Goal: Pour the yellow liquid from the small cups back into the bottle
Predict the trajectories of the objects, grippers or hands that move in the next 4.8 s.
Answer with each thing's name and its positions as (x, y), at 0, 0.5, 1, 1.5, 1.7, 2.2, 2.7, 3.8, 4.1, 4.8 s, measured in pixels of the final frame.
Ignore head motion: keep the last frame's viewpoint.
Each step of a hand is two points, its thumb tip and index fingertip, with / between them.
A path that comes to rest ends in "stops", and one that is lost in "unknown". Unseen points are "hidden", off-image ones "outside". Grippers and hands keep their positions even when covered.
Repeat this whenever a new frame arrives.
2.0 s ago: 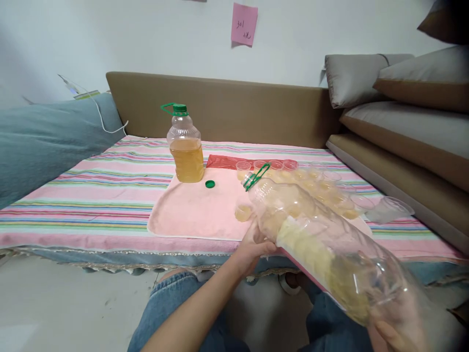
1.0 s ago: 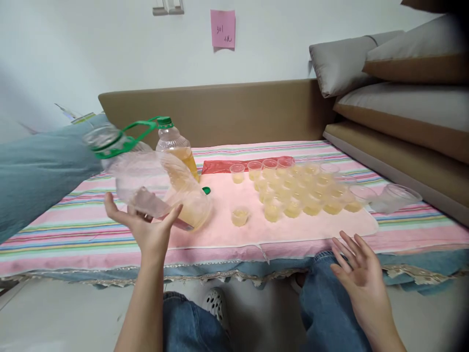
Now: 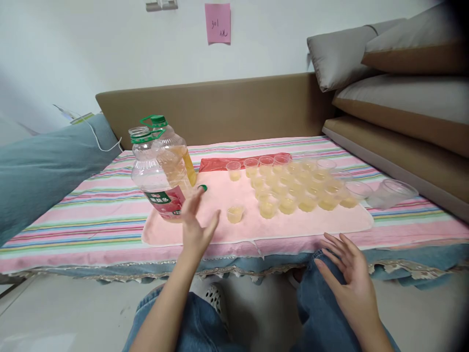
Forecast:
small clear plastic cup: (235, 213) (236, 214) (250, 229) (254, 232) (247, 222) (236, 183) stops
small clear plastic cup: (388, 195) (388, 195) (388, 195) (388, 195) (388, 195) (388, 195) (388, 195) (401, 187) (407, 184) (270, 234)
small clear plastic cup: (394, 193) (394, 193) (394, 193) (394, 193) (394, 193) (394, 193) (394, 193) (408, 184) (415, 180) (280, 238)
left hand: (218, 212)/(192, 195) (242, 219)/(226, 196) (257, 237)/(238, 208) (260, 241)/(241, 210) (255, 228)/(233, 202) (243, 183)/(227, 169) (242, 184)/(229, 171) (233, 206)/(227, 202) (236, 207)/(232, 203) (264, 240)/(252, 207)
right hand: (317, 259)/(338, 234) (320, 261)/(343, 236) (321, 260)/(343, 236) (321, 261)/(345, 236) (323, 261)/(347, 236) (333, 265)/(354, 238) (335, 262)/(353, 236) unknown

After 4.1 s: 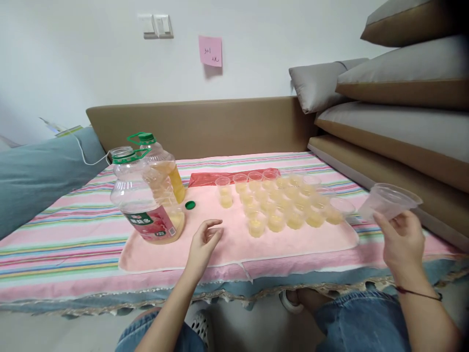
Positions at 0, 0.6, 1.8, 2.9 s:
small clear plastic cup: (385, 203) (258, 258) (226, 232) (223, 237)
small clear plastic cup: (391, 200) (268, 262) (381, 220) (374, 221)
left hand: (223, 228)/(220, 223) (251, 266)/(240, 228) (229, 234)/(213, 210) (178, 213)/(119, 215)
right hand: (373, 214)/(386, 210) (273, 271)/(261, 252) (367, 224)/(388, 226) (353, 225)/(420, 213)

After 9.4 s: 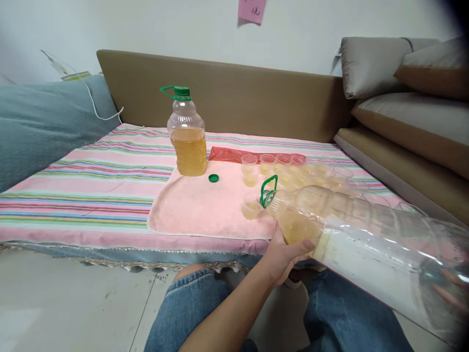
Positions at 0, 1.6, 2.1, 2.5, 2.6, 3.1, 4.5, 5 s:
large clear bottle with pink label: (363, 244) (329, 231) (193, 171) (165, 152) (175, 159) (187, 160) stops
small clear plastic cup: (251, 209) (251, 209) (251, 209) (251, 209) (251, 209) (251, 209) (254, 187) (253, 186)
left hand: (318, 242)/(300, 214) (309, 244)/(279, 191) (197, 221)/(167, 159) (201, 171)/(129, 163) (204, 171)/(139, 163) (213, 175)/(160, 163) (261, 191)/(243, 172) (257, 189)/(240, 173)

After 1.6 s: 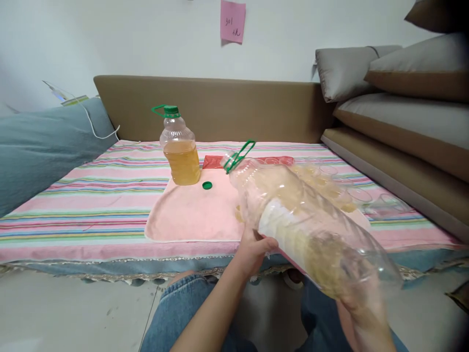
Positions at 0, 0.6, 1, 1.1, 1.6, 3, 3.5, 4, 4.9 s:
large clear bottle with pink label: (308, 227) (179, 182) (158, 167) (168, 172) (179, 172) stops
small clear plastic cup: (241, 212) (241, 212) (241, 212) (241, 212) (241, 212) (245, 192) (244, 190) (243, 188) (245, 194)
small clear plastic cup: hidden (387, 204) (387, 204) (387, 204) (387, 204) (387, 204) (387, 204) (387, 204) (318, 215)
left hand: (280, 238)/(262, 194) (176, 222)/(156, 174) (191, 181)/(126, 179) (194, 181)/(135, 178) (203, 183)/(153, 177) (252, 195)/(233, 178) (249, 193)/(231, 179) (248, 191)/(230, 177) (248, 195)/(230, 183)
right hand: (336, 289)/(346, 250) (333, 278)/(352, 245) (334, 273)/(360, 253) (336, 273)/(361, 253) (340, 274)/(365, 255) (360, 278)/(383, 263) (366, 277)/(388, 263) (380, 216)/(407, 214) (315, 220)/(324, 206)

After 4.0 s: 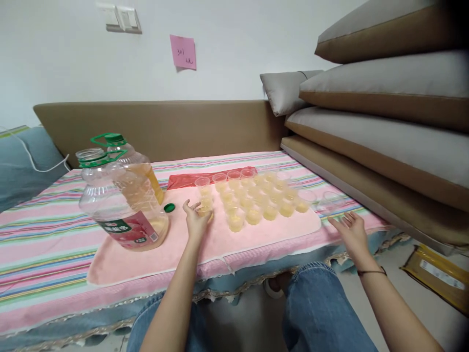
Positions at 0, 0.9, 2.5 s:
large clear bottle with pink label: (121, 205) (121, 205) (64, 215)
small clear plastic cup: (337, 204) (263, 229) (205, 241)
left hand: (211, 211)/(192, 199) (206, 217)/(189, 207) (124, 236)/(58, 247)
right hand: (325, 217)/(347, 211) (260, 236)/(270, 218) (204, 256)/(199, 255)

